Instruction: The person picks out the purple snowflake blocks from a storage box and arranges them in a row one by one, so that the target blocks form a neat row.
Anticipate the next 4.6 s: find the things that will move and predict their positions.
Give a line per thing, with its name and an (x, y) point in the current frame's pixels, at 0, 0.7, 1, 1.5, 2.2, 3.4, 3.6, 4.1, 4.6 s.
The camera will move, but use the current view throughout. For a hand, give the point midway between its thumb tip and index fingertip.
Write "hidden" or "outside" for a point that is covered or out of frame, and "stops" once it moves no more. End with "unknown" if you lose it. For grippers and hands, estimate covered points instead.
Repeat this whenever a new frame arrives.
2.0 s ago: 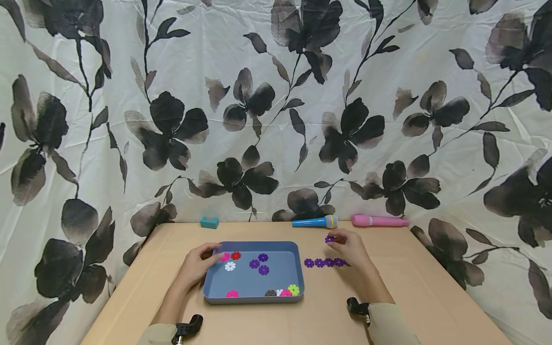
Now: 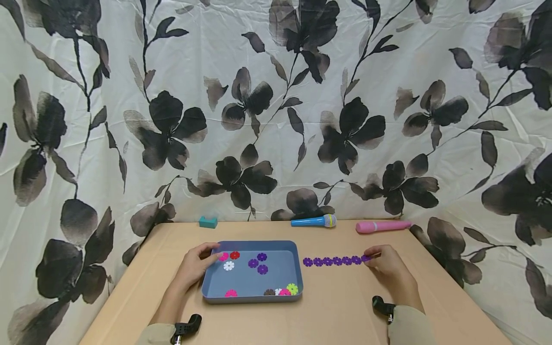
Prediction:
purple snowflake block: (262, 269) (262, 269) (262, 269) (262, 269) (262, 269) (263, 268) (263, 268) (266, 266) (279, 251)
right hand: (366, 261) (355, 234) (332, 233) (297, 244) (267, 253) (260, 272) (260, 272) (261, 270) (274, 254)

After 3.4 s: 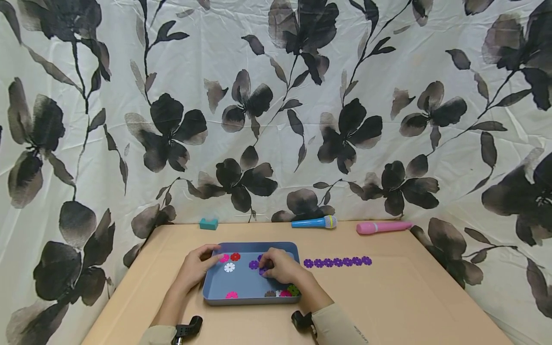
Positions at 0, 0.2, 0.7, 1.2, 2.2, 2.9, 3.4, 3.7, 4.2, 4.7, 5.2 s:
purple snowflake block: (263, 271) (263, 271) (265, 269) (279, 254) (342, 241) (363, 246) (375, 255) (376, 258) stops
right hand: (259, 275) (260, 275) (260, 273) (274, 257) (342, 242) (363, 246) (376, 256) (378, 259) (374, 250) (346, 239) (317, 240)

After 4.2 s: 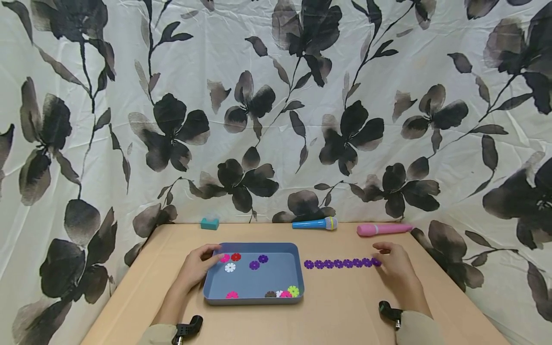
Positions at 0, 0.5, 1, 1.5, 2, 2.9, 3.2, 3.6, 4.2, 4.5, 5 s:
purple snowflake block: (254, 265) (254, 265) (254, 265) (254, 265) (254, 265) (257, 267) (259, 270) (259, 271) (269, 259) (286, 252) (324, 246)
right hand: (374, 252) (346, 240) (318, 241) (288, 243) (258, 251) (252, 270) (255, 273) (256, 273) (267, 260) (285, 253) (323, 247)

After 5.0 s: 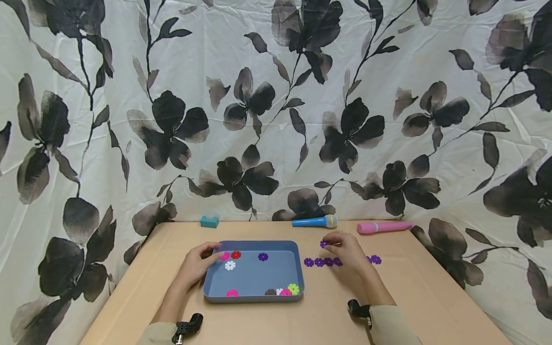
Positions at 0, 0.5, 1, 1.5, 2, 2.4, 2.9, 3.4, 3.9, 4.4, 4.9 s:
purple snowflake block: (324, 244) (340, 240) (359, 244) (377, 252) (385, 257) stops
right hand: (323, 245) (340, 241) (360, 244) (379, 253) (387, 258) (388, 255) (364, 240) (337, 234) (306, 240) (282, 249) (265, 252)

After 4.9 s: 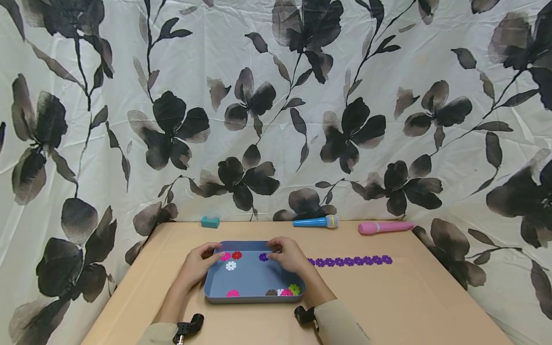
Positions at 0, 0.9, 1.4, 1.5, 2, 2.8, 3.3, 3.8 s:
purple snowflake block: (264, 257) (268, 266) (267, 260) (269, 258) (286, 249) (335, 232) (365, 236) (386, 244)
right hand: (265, 252) (264, 269) (262, 262) (264, 260) (284, 250) (335, 232) (367, 235) (389, 247)

